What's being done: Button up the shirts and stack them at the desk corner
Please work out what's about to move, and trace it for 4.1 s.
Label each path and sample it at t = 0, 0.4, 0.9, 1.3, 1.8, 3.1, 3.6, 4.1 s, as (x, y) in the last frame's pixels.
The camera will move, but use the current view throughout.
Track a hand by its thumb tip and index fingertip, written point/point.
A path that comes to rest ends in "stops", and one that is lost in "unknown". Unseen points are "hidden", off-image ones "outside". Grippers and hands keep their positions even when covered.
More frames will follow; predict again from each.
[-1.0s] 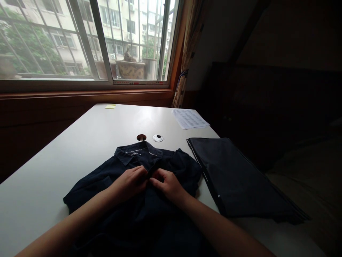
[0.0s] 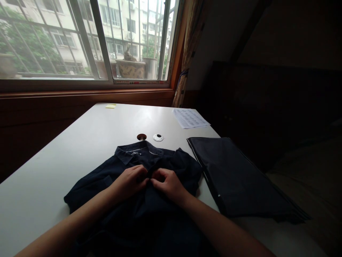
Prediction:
navy blue polo shirt: (143, 206) (143, 206) (143, 205) (143, 204) (139, 206) (137, 186) (145, 196) (141, 201)
left hand: (145, 179)/(144, 180) (143, 179)/(143, 181) (146, 178)/(152, 173) (141, 173)/(142, 173) (129, 160)/(132, 152) (74, 178)/(87, 160) (107, 185)/(124, 169) (107, 179)/(114, 174)
right hand: (152, 181)/(152, 181) (151, 182)/(151, 182) (156, 175)/(156, 174) (172, 166)/(172, 166) (147, 205)/(140, 185) (254, 207)/(250, 209) (257, 226)/(258, 233) (254, 216)/(246, 226)

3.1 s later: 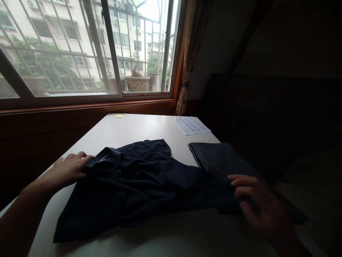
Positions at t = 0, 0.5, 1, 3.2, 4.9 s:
navy blue polo shirt: (143, 186) (152, 192) (148, 197) (62, 178) (68, 178)
left hand: (92, 175)/(102, 160) (118, 182)/(133, 169) (118, 176)/(124, 173) (80, 160)/(75, 156) (77, 177)/(79, 165)
right hand: (240, 197)/(236, 198) (247, 216)/(247, 222) (243, 208)/(236, 216) (183, 171)/(179, 164) (182, 177)/(177, 173)

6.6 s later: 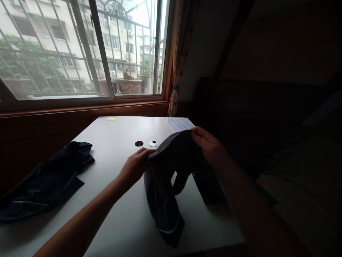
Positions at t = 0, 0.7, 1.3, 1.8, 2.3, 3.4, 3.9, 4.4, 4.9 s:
dark grey polo shirt with white trim: (170, 161) (169, 153) (141, 181) (153, 187) (155, 186) (149, 176) (142, 182) (141, 196) (141, 200)
left hand: (151, 160)/(157, 153) (146, 207)/(149, 184) (68, 145)/(69, 139) (107, 160)/(107, 156) (99, 192)/(100, 192) (116, 211)/(129, 202) (33, 188)/(43, 185) (91, 177)/(101, 179) (131, 185)/(135, 183)
right hand: (191, 133)/(188, 134) (193, 127)/(188, 127) (212, 130)/(209, 129) (167, 181)/(164, 174) (134, 201)/(137, 199) (168, 128)/(169, 131) (193, 109)/(192, 109) (178, 146)/(179, 145) (150, 189)/(149, 188)

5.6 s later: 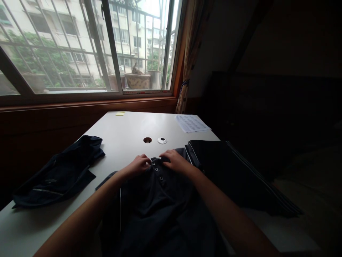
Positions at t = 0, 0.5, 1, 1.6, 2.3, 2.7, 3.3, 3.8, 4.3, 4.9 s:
left hand: (151, 166)/(151, 166) (142, 151)/(141, 151) (153, 167)/(152, 157) (155, 168)/(154, 159) (157, 168)/(158, 167) (155, 164)/(155, 163) (155, 163)/(154, 162) (153, 162)/(153, 162) (152, 162)/(151, 162) (159, 170)/(160, 167)
right hand: (163, 163)/(160, 160) (169, 159)/(166, 158) (167, 165)/(163, 159) (162, 168)/(158, 167) (163, 167)/(161, 169) (163, 167)/(160, 168) (164, 164)/(160, 165) (165, 163)/(162, 163) (167, 163)/(164, 162) (163, 165)/(160, 163)

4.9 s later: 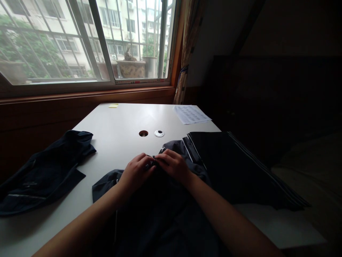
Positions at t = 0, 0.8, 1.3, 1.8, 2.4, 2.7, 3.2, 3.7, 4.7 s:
left hand: (155, 167)/(156, 163) (152, 162)/(150, 164) (152, 161)/(152, 163) (153, 163)/(153, 164) (152, 163)/(151, 164) (151, 161)/(148, 162) (150, 160)/(146, 160) (152, 164)/(151, 163) (152, 166)/(151, 164)
right hand: (159, 161)/(155, 159) (155, 166)/(156, 162) (155, 165)/(154, 163) (156, 166)/(154, 164) (157, 167)/(155, 165) (157, 165)/(156, 164) (157, 164)/(157, 159) (155, 166)/(157, 165) (157, 164)/(159, 165)

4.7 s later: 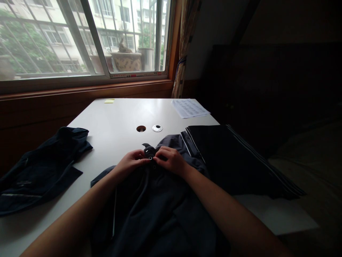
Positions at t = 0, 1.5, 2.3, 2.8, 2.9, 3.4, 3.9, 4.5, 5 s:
left hand: (150, 161)/(149, 158) (150, 160)/(151, 161) (149, 158)/(150, 158) (147, 155)/(146, 156) (146, 153)/(145, 155) (147, 154)/(146, 155) (149, 157)/(148, 158) (146, 154)/(145, 156) (155, 166)/(151, 162)
right hand: (155, 159)/(157, 159) (154, 158)/(156, 159) (153, 159)/(154, 158) (156, 155)/(158, 155) (158, 153)/(160, 154) (154, 164)/(146, 158) (154, 162)/(145, 152) (159, 161)/(153, 159) (159, 155)/(155, 155)

